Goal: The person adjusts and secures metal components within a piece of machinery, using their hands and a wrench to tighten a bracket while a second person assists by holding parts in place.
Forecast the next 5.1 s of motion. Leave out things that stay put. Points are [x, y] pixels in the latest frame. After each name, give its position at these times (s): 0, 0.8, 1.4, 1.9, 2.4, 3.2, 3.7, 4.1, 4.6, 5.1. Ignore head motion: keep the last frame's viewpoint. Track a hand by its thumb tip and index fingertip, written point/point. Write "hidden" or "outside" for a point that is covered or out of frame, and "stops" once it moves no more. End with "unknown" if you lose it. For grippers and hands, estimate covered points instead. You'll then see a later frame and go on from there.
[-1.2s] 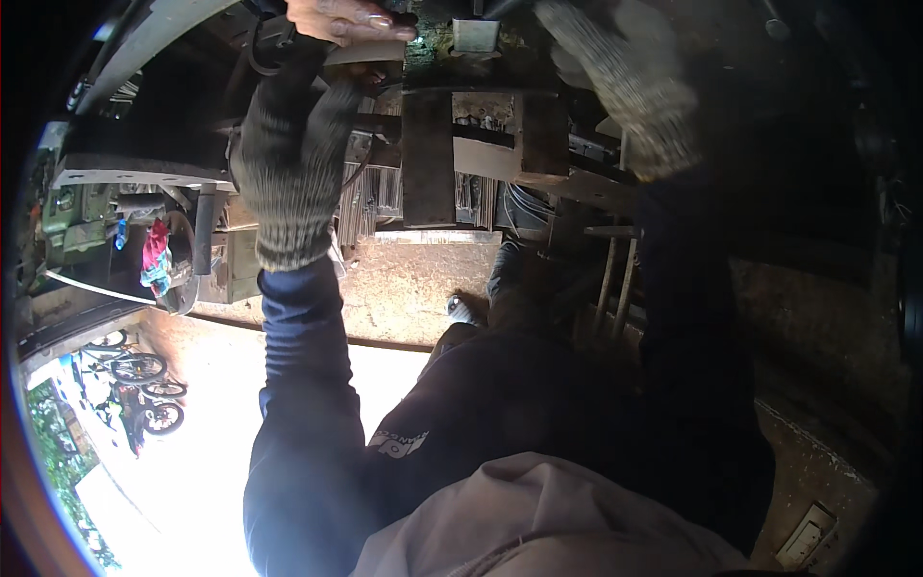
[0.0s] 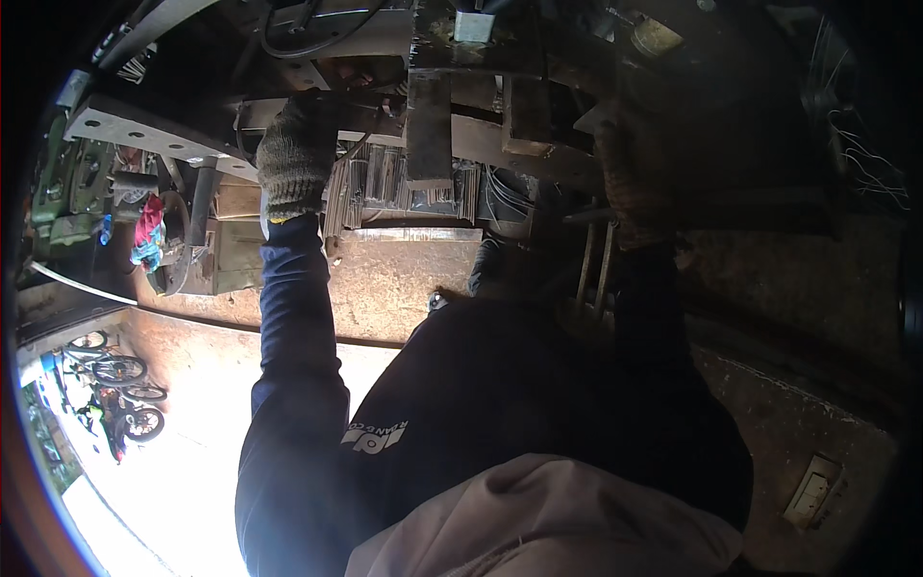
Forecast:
left hand: [328, 103]/[317, 96] [431, 3]/outside outside outside outside outside outside [370, 55]/[353, 42] [331, 104]/[320, 87] [338, 115]/[331, 99]
right hand: [597, 129]/[607, 106] outside [478, 11]/outside outside outside outside outside [599, 68]/[600, 50] [609, 145]/[614, 138] [604, 151]/[625, 131]

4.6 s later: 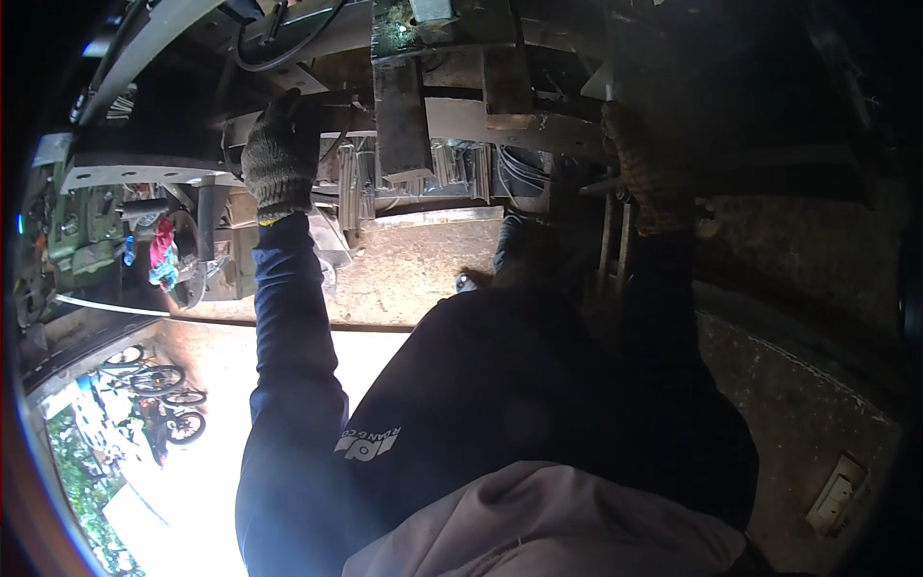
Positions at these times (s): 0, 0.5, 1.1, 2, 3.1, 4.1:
left hand: [310, 108]/[297, 93] [320, 117]/[312, 102] [311, 117]/[303, 107] [309, 119]/[297, 103] [322, 115]/[321, 106] [330, 110]/[329, 97]
right hand: [606, 108]/[612, 101] [601, 115]/[622, 91] [599, 109]/[619, 82] [614, 93]/[633, 69] [473, 28]/outside [401, 162]/[426, 127]

